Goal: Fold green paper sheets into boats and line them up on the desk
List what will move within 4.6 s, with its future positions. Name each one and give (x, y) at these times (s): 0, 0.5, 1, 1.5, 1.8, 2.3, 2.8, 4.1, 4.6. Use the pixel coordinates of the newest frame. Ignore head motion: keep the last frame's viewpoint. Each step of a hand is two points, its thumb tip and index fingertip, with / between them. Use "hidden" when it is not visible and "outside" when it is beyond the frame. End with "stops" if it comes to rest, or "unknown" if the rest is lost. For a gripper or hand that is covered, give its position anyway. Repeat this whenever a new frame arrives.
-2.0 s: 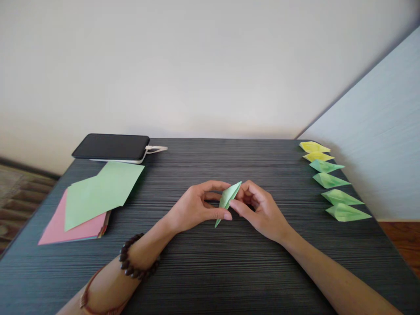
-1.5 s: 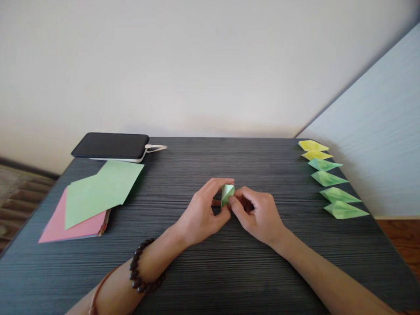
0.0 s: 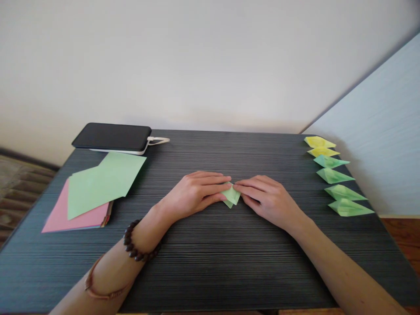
left hand: (223, 199)/(235, 187) (220, 199)/(232, 187) (221, 201)/(232, 188) (219, 196)/(229, 190) (217, 191)/(227, 188) (217, 192)/(225, 189) (217, 191)/(224, 190) (216, 191)/(228, 186) (216, 190)/(227, 184)
right hand: (243, 195)/(233, 190) (242, 198)/(230, 194) (242, 198)/(230, 194) (242, 201)/(228, 193) stops

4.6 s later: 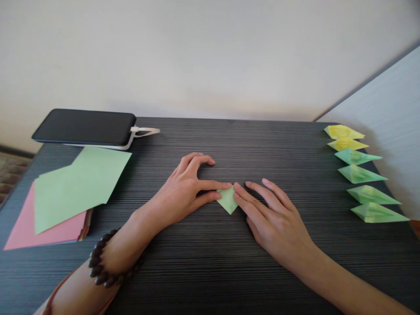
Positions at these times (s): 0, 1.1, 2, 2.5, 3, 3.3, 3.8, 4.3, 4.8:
left hand: (218, 193)/(231, 185) (218, 194)/(227, 187) (223, 205)/(224, 194) (222, 205)/(229, 194) (223, 199)/(228, 196) (224, 192)/(219, 191) (221, 192)/(217, 192) (221, 192)/(230, 188) (221, 194)/(233, 185)
right hand: (248, 209)/(234, 195) (253, 206)/(240, 192) (242, 208)/(238, 191) (243, 202)/(234, 198) (243, 193)/(241, 194) (242, 191)/(245, 192) (239, 189)/(247, 193) (242, 188)/(244, 187) (248, 192)/(235, 194)

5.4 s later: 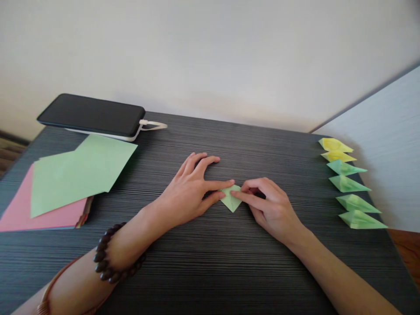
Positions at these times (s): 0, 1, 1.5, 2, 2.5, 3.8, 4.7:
right hand: (246, 197)/(230, 195) (246, 203)/(235, 187) (240, 201)/(232, 189) (241, 200)/(237, 203) (240, 196)/(238, 193) (246, 208)/(228, 198) (240, 201)/(240, 203)

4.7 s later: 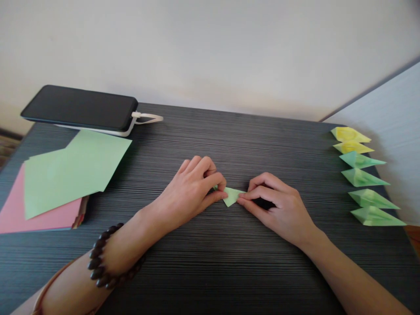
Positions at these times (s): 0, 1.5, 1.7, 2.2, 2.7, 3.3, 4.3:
left hand: (225, 193)/(220, 189) (236, 204)/(220, 190) (237, 207)/(219, 191) (237, 206)/(220, 187) (236, 205)/(227, 187) (234, 181)/(231, 189) (239, 193)/(232, 205)
right hand: (243, 199)/(243, 201) (232, 188)/(247, 194) (235, 188)/(248, 192) (244, 189)/(251, 187) (241, 194)/(241, 192) (249, 197)/(247, 214) (249, 196)/(251, 215)

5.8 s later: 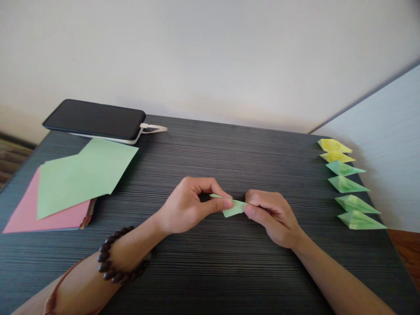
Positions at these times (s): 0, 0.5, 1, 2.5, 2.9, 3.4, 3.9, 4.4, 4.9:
folded green paper boat: (232, 207) (245, 197) (239, 192) (237, 200) (237, 200) (239, 202) (242, 199) (239, 190) (238, 190)
left hand: (234, 203)/(229, 204) (238, 206)/(245, 187) (236, 197)/(239, 183) (240, 210)/(230, 188) (238, 211)/(238, 201) (239, 203)/(235, 205) (237, 194)/(235, 200) (238, 197)/(233, 179) (237, 200)/(239, 190)
right hand: (246, 208)/(255, 224) (258, 195)/(263, 216) (245, 200)/(241, 194) (246, 211)/(244, 193) (246, 211)/(243, 200) (248, 204)/(243, 203) (249, 199)/(244, 199) (249, 193)/(248, 183) (244, 205)/(244, 183)

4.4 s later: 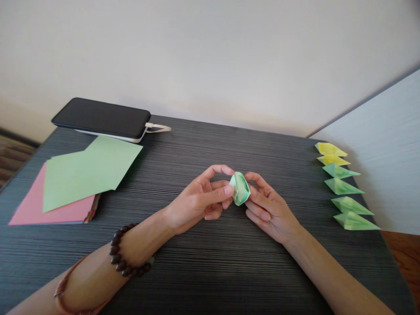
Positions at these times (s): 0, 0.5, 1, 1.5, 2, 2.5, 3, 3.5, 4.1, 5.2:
folded green paper boat: (240, 188) (238, 188) (237, 194) (235, 204) (239, 206) (237, 206) (238, 196) (240, 205) (229, 203) (232, 196)
left hand: (238, 193)/(234, 177) (238, 197)/(240, 188) (238, 194)/(238, 193) (240, 213)/(232, 198) (241, 215)/(230, 196) (239, 217)/(233, 197) (243, 208)/(234, 207) (239, 200)/(236, 208) (231, 206)/(226, 202) (231, 204)/(229, 192)
right hand: (249, 190)/(248, 182) (244, 203)/(244, 182) (243, 196)/(239, 193) (237, 198)/(237, 200) (242, 195)/(237, 198) (238, 194)/(238, 202) (244, 193)/(245, 200) (240, 198)/(245, 205) (235, 197)/(233, 196) (238, 201)/(236, 189)

